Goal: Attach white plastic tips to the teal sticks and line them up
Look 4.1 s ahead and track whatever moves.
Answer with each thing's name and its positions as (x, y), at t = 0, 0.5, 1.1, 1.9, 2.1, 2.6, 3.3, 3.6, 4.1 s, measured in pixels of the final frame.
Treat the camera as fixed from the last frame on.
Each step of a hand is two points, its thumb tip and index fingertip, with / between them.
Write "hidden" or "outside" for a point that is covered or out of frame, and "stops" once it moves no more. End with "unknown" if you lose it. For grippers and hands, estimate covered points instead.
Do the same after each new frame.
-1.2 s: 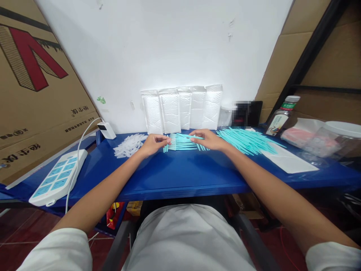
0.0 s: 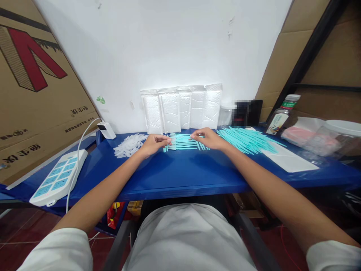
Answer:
teal stick: (186, 137) (182, 141) (175, 136) (156, 138) (156, 140) (159, 146) stops
white plastic tip: (171, 139) (175, 142) (180, 141) (157, 136) (156, 137) (162, 137) stops
left hand: (172, 142)/(172, 141) (176, 144)/(176, 143) (184, 142)/(182, 146) (156, 141)/(153, 143) (159, 141)/(155, 144) (161, 142)/(161, 141) (158, 137)/(156, 135) (140, 137)/(137, 137) (140, 144)/(135, 143)
right hand: (190, 137)/(191, 141) (185, 141)/(185, 145) (180, 138)/(182, 148) (192, 133)/(192, 138) (192, 132)/(192, 138) (195, 131)/(195, 136) (215, 128)/(216, 129) (219, 141)/(223, 138) (222, 141)/(227, 136)

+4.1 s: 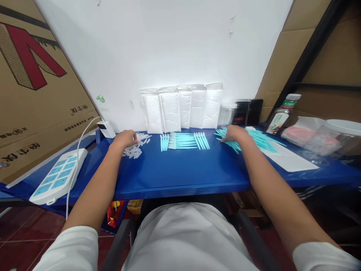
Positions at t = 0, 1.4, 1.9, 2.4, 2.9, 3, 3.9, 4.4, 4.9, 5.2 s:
teal stick: hidden (220, 131) (198, 126) (183, 136) (180, 140) (181, 140) (181, 138) (181, 137) (181, 138) (180, 141)
white plastic tip: hidden (153, 133) (165, 135) (170, 138) (172, 139) (172, 139) (172, 138) (172, 138) (173, 138) (174, 141)
left hand: (140, 144)/(135, 142) (157, 134)/(157, 130) (167, 134)/(166, 136) (172, 136)/(169, 139) (174, 138)/(172, 141) (174, 138)/(173, 141) (173, 138)/(172, 139) (173, 138)/(172, 139) (174, 139)/(173, 140) (178, 142)/(176, 143)
right hand: (222, 141)/(227, 136) (224, 135)/(223, 134) (200, 127)/(198, 127) (188, 140)/(186, 139) (187, 142)/(184, 142) (187, 143)/(184, 142) (187, 143)/(185, 141) (188, 141)/(186, 138) (187, 142)/(185, 139) (183, 145)/(184, 143)

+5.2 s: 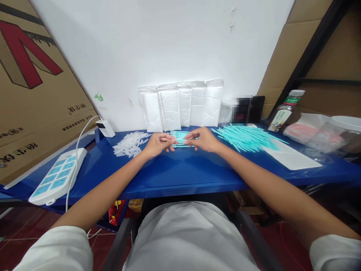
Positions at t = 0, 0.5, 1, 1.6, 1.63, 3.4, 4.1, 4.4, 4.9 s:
teal stick: (180, 140) (179, 133) (173, 134) (153, 138) (153, 138) (159, 142) stops
teal stick: hidden hidden hidden hidden hidden hidden (224, 121) (216, 122) (194, 129)
white plastic tip: (174, 139) (171, 133) (164, 129) (154, 134) (154, 134) (158, 135) (158, 135) (158, 135) hidden
white plastic tip: hidden hidden hidden hidden hidden hidden hidden (148, 139) (163, 131)
left hand: (177, 141)/(176, 142) (174, 132)/(172, 134) (176, 137)/(177, 136) (154, 138)/(152, 145) (153, 139)/(152, 145) (142, 138)/(136, 137) (147, 140)/(142, 140) (151, 142)/(146, 144) (165, 133)/(164, 131)
right hand: (183, 144)/(184, 142) (185, 138)/(186, 134) (181, 137)/(184, 141) (189, 133)/(192, 137) (189, 133)/(192, 137) (224, 138)/(232, 134) (223, 126)/(227, 126) (217, 127)/(220, 127) (196, 130)/(200, 133)

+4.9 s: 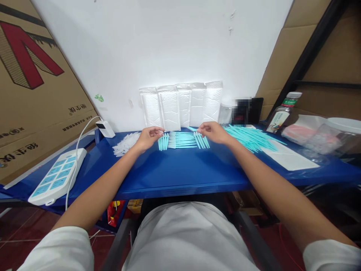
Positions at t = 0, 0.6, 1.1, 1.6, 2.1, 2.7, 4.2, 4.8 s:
teal stick: (193, 129) (183, 139) (183, 138) (180, 139) (176, 136) (151, 141) (157, 143) (157, 143)
white plastic tip: (162, 132) (172, 139) (172, 138) (175, 139) (163, 137) (151, 135) (155, 136) (155, 136)
left hand: (164, 133)/(164, 132) (174, 138)/(171, 138) (174, 138)/(171, 139) (177, 139)/(173, 139) (180, 141)/(177, 140) (156, 131)/(151, 131) (145, 136)/(146, 135) (146, 138)/(148, 136)
right hand: (196, 131)/(199, 133) (187, 141)/(189, 143) (187, 141)/(189, 143) (182, 143)/(184, 144) (180, 140)/(181, 148) (185, 137)/(190, 142) (199, 130)/(201, 135) (225, 134)/(226, 130)

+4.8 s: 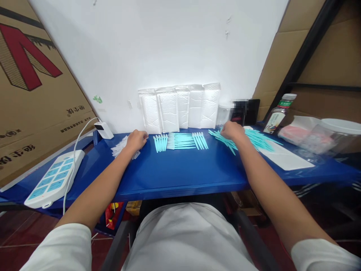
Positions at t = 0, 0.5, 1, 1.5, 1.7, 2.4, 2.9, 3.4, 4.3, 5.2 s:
teal stick: hidden (220, 132) (187, 133) (181, 136) (181, 136) (183, 142) (191, 130) (213, 132) (210, 141) (208, 141)
white plastic tip: hidden (147, 134) (166, 137) (171, 138) (170, 138) (175, 143) (184, 131) (193, 132) (206, 134) (205, 133)
left hand: (145, 139)/(147, 137) (149, 135)/(150, 135) (168, 137)/(168, 138) (173, 140)/(173, 140) (172, 140)/(172, 139) (177, 144)/(176, 145) (169, 134)/(168, 135) (168, 136)/(167, 137) (168, 138)/(168, 138) (144, 133)/(143, 133)
right hand: (223, 134)/(224, 131) (220, 136)/(222, 133) (191, 133)/(190, 137) (187, 140)/(185, 138) (188, 139)/(185, 137) (183, 146)/(181, 144) (198, 129)/(198, 132) (215, 133)/(216, 132) (209, 139)/(209, 140) (217, 139)/(220, 134)

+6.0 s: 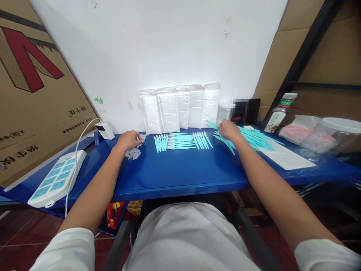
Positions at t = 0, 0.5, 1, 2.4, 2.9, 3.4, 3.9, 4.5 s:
teal stick: (213, 123) (204, 117) (197, 121) (194, 124) (187, 134) (185, 135) (181, 141) (180, 146)
teal stick: (213, 126) (204, 123) (198, 127) (194, 126) (189, 138) (187, 140) (184, 148) (188, 153)
white plastic tip: hidden hidden hidden hidden (169, 136) (169, 137) (173, 139) (171, 146)
right hand: (218, 127)/(221, 127) (209, 121)/(208, 125) (202, 124)/(202, 128) (199, 127)/(199, 131) (193, 133)/(192, 137) (193, 134)/(192, 138) (189, 138)/(188, 142) (188, 145)/(190, 148)

